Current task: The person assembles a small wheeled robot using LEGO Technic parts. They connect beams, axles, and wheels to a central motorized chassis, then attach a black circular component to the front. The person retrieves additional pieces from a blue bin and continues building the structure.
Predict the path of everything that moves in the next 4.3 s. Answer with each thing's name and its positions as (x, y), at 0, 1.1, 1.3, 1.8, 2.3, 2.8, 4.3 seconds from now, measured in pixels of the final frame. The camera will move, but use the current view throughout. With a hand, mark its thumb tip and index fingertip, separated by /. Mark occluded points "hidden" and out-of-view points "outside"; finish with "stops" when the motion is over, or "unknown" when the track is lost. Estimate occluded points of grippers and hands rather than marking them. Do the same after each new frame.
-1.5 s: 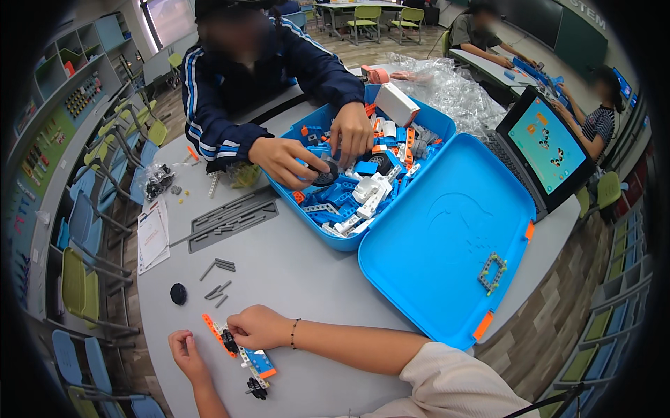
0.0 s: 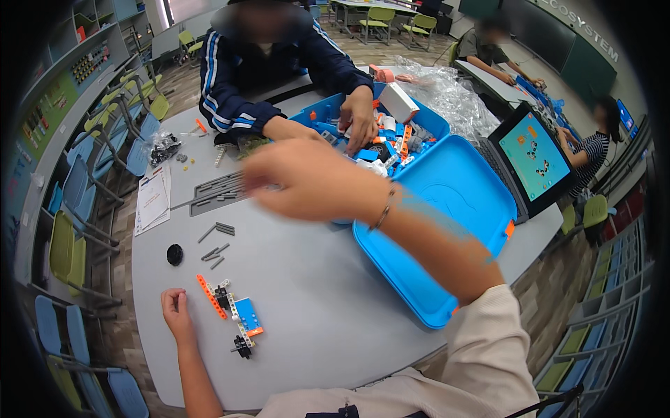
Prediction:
white curved panel with blue piece: hidden (363, 146) (368, 132) (400, 113) (429, 109) (423, 125) hidden
right hand: (262, 195)/(258, 191) (369, 162)/(365, 147) (369, 148)/(366, 138) (381, 130)/(377, 127) (408, 125)/(404, 120) (399, 138)/(399, 138) (398, 150)/(413, 133)

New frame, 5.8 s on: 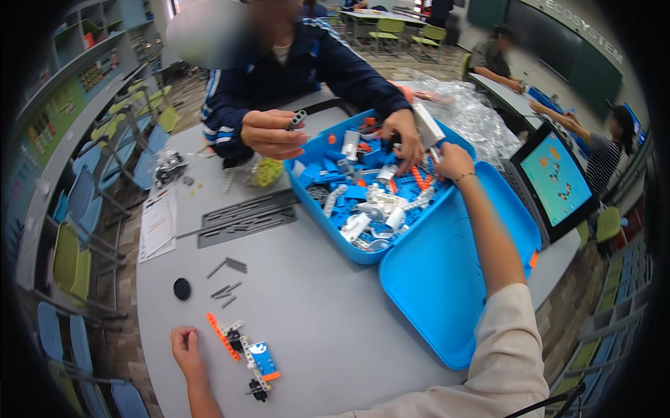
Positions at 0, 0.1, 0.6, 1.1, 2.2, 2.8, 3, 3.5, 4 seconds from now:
gray U-shaped connector block: (297, 119) (297, 119) (297, 119) (297, 119) (297, 119) (297, 119) (297, 119) (288, 233) (281, 252)
left hand: (193, 334)/(193, 334) (194, 333)/(195, 334) (197, 332)/(198, 333) (197, 332)/(198, 333) (188, 323)/(191, 325) (195, 310)/(196, 309) (197, 310)/(199, 308) (202, 314)/(204, 312) (200, 323)/(201, 322)
right hand: (438, 165)/(442, 154) (438, 166)/(442, 155) (435, 159)/(443, 157) (436, 157)/(442, 157) (437, 147)/(446, 136) (481, 209)/(481, 188) (381, 254)/(373, 232) (293, 254)/(286, 240) (280, 262)/(287, 259)

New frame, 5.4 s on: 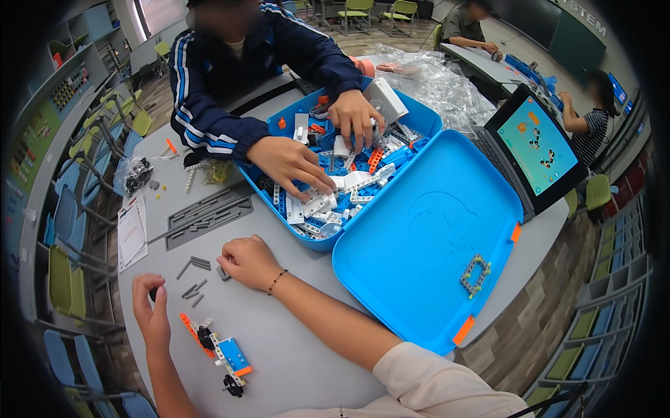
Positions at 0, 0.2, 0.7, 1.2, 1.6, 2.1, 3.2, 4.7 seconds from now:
left hand: (163, 292)/(161, 287) (208, 262)/(205, 250) (333, 211)/(337, 200) (303, 191)/(308, 170) (320, 222)/(343, 199) (327, 205)/(340, 200) (345, 179)/(354, 163) (390, 167)/(382, 151)
right hand: (221, 260)/(229, 262) (222, 257)/(230, 260) (219, 255)/(219, 240) (222, 255)/(221, 240) (224, 255)/(225, 239) (224, 257)/(227, 249) stops

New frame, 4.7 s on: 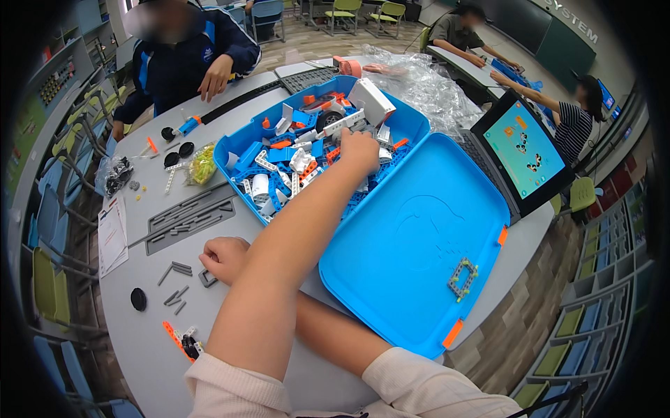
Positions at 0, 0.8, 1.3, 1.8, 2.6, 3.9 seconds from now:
gray U-shaped connector block: hidden hidden (276, 129) (205, 228) hidden (204, 260)
left hand: (375, 169)/(367, 153) (269, 115)/(266, 93) (272, 152)/(273, 124) (208, 232)/(206, 206) (142, 334)/(134, 327) (207, 366)/(204, 359)
right hand: (204, 256)/(211, 258) (208, 251)/(211, 248) (211, 238)/(212, 235) (226, 209)/(225, 219) (212, 271)/(201, 250) (249, 365)/(220, 334)

